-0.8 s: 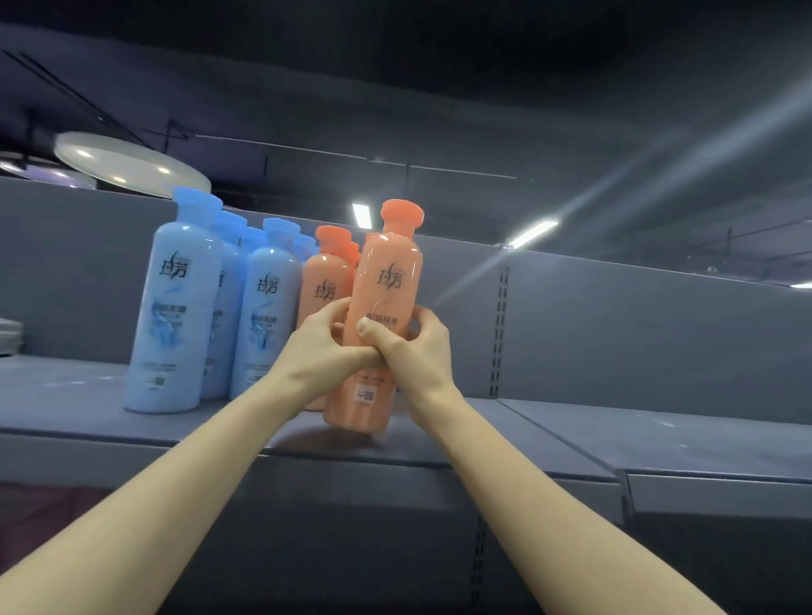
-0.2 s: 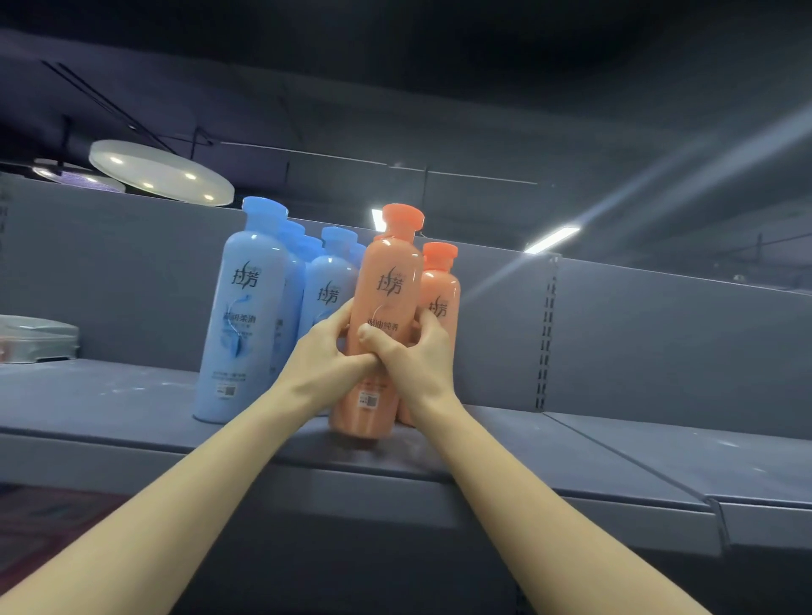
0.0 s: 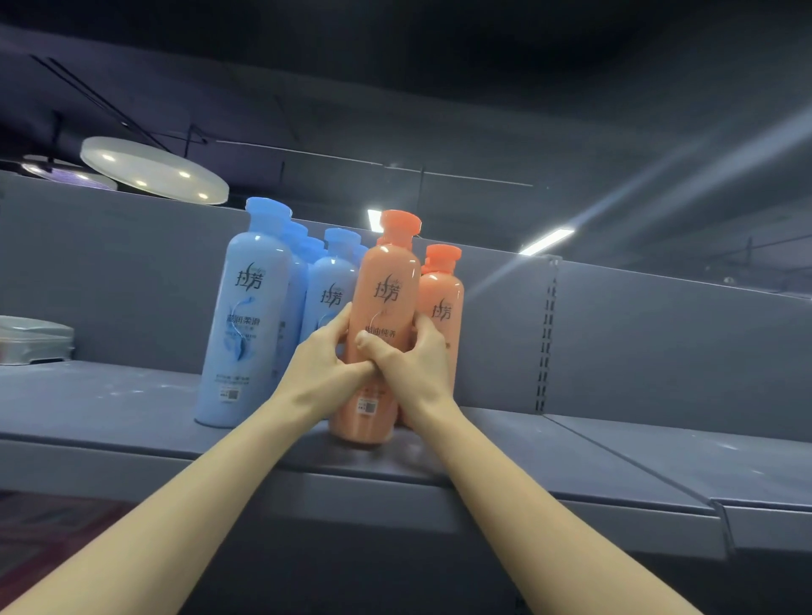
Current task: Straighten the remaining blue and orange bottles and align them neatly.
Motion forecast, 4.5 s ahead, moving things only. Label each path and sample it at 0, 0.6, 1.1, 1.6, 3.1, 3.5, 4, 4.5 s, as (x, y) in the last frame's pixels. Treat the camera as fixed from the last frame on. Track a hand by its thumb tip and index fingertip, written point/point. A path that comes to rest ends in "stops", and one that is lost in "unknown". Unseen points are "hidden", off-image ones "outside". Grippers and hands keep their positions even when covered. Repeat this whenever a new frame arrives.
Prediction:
left hand: (381, 365)/(399, 314) (377, 361)/(392, 312) (380, 361)/(390, 316) (373, 373)/(384, 310) (402, 369)/(414, 322) (507, 394)/(534, 336) (769, 421)/(765, 368) outside
right hand: (351, 336)/(373, 316) (358, 340)/(377, 323) (356, 340)/(377, 322) (351, 350)/(385, 323) (397, 345)/(420, 324) (510, 375)/(530, 348) (752, 404)/(769, 374) outside

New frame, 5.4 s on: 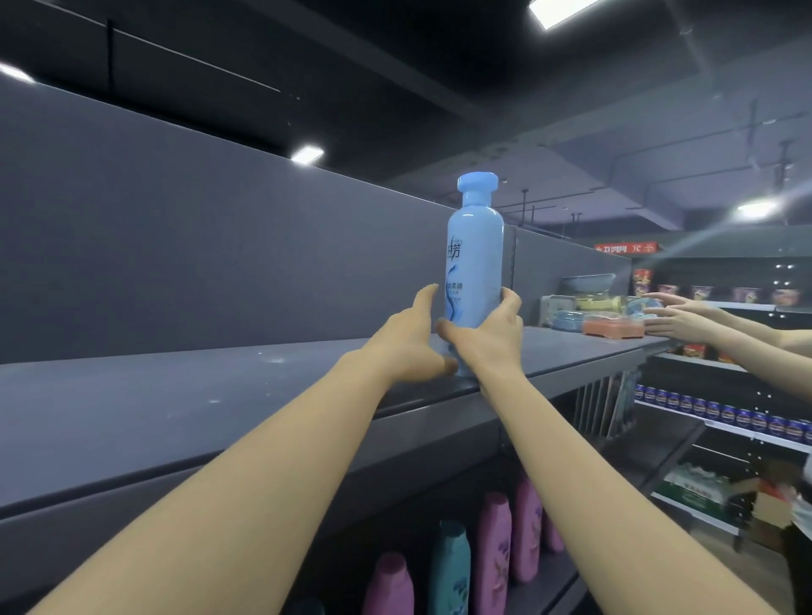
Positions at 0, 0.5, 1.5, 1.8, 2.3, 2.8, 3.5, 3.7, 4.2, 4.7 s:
blue shampoo bottle: (473, 273) (467, 270) (255, 223) outside hidden hidden hidden hidden hidden hidden
left hand: (457, 362)/(434, 282) (459, 358)/(450, 288) (262, 362)/(260, 258) outside unknown
right hand: (436, 321)/(492, 290) (430, 317)/(478, 294) (189, 297)/(259, 263) outside unknown

